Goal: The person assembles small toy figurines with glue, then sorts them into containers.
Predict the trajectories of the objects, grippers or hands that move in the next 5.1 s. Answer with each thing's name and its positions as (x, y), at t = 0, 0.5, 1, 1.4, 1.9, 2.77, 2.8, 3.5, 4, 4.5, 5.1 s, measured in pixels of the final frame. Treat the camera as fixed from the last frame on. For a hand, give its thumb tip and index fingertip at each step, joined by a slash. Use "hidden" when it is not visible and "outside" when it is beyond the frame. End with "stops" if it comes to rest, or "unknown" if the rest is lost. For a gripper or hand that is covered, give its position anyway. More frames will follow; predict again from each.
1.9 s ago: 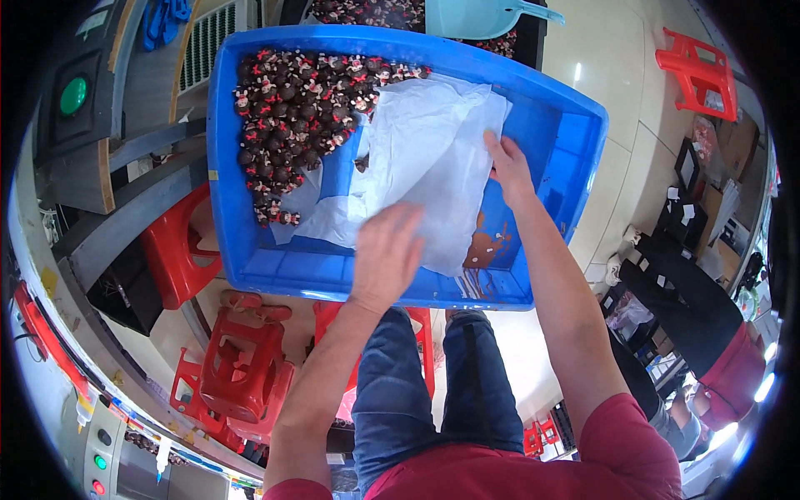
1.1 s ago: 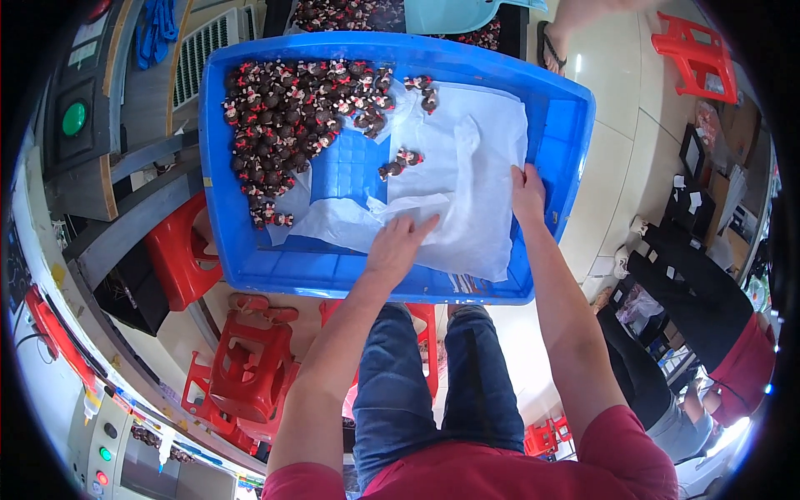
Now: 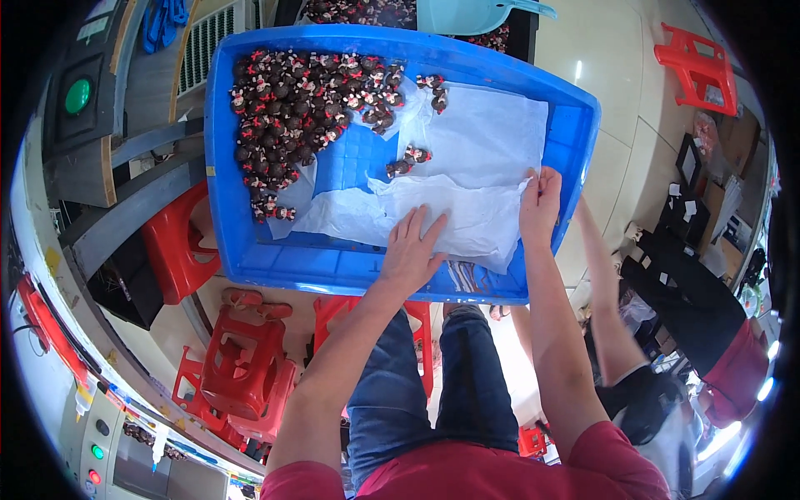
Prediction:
white paper sheet: (455, 219) (453, 222) (477, 220) (478, 220) (438, 237) (413, 228) (413, 228) (450, 234) (463, 227) (487, 233) (462, 267)
pile of small brown and red figurines: (296, 110) (296, 110) (296, 110) (296, 110) (296, 110) (325, 154) (327, 155) (338, 158) (341, 145) (372, 148) (345, 168)
left hand: (441, 255)/(443, 216) (494, 228)/(483, 215) (473, 219)/(458, 181) (416, 193)/(402, 173) (413, 229)/(400, 196) (341, 214)/(333, 185) (343, 212)/(336, 184) (400, 250)/(404, 221) (406, 146)/(399, 113) (476, 272)/(477, 248) (420, 268)/(400, 243)
right hand: (531, 173)/(534, 173) (526, 182)/(530, 181) (524, 179)/(520, 174) (504, 183)/(500, 175) (467, 161)/(464, 144) (299, 97)/(300, 92) (301, 96)/(300, 90) (451, 217)/(446, 197) (501, 190)/(506, 183) (508, 211)/(510, 195) (430, 202)/(406, 193)

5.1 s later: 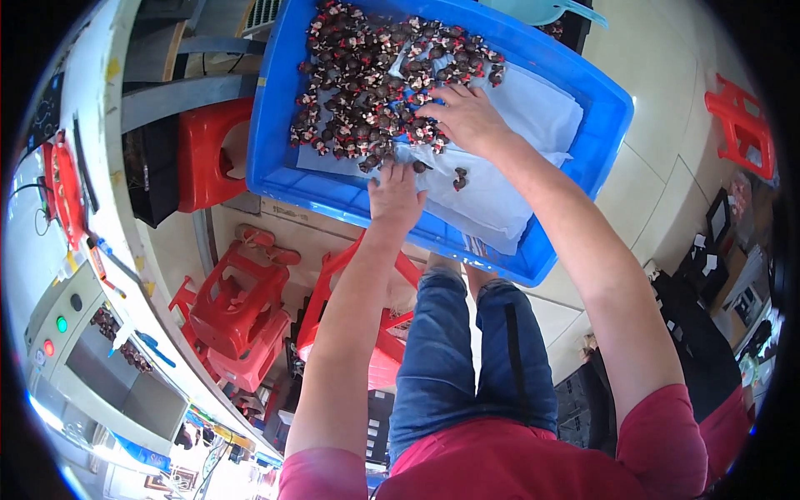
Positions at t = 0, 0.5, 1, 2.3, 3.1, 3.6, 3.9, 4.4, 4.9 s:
pile of small brown and red figurines: (375, 87) (362, 100) stops
batch of small dark figurines: hidden hidden hidden hidden (142, 425) (111, 324) (104, 319) (114, 302) hidden
left hand: (424, 192)/(409, 164) (408, 232)/(393, 211) (400, 288)/(386, 265) (520, 401)/(509, 397) (214, 415)/(213, 418) unknown
right hand: (443, 126)/(423, 113) (533, 181)/(524, 164) (602, 220)/(598, 209) (691, 191)/(685, 182) (232, 449)/(228, 447) (149, 357)/(147, 351) (134, 350)/(130, 344) (99, 348)/(93, 346) (174, 417)/(166, 418)

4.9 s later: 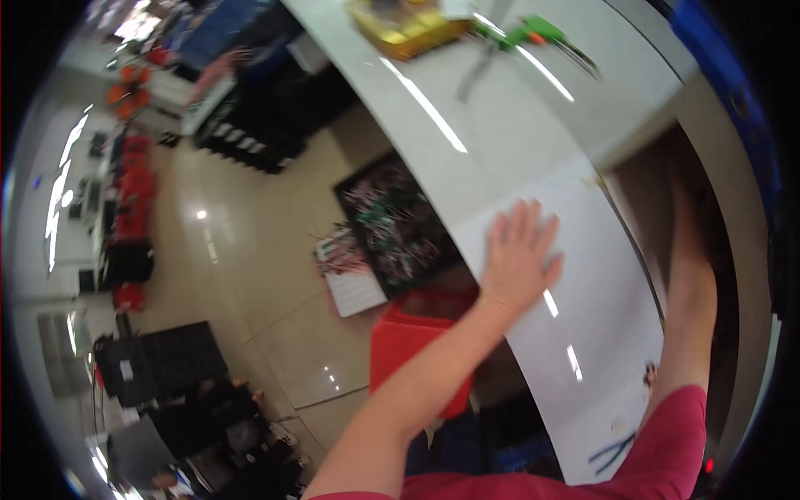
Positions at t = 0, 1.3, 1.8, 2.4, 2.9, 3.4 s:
batch of small dark figurines: hidden (703, 334) (719, 369) (722, 372) (720, 383) (723, 374)
left hand: (554, 256)/(550, 219) (575, 265)/(572, 227) (580, 265)/(581, 227) unknown
right hand: (660, 180)/(675, 146) (752, 294)/(757, 288) (690, 292)/(700, 273) (695, 369)/(709, 361) (682, 378)/(693, 374) (721, 355)/(731, 354)

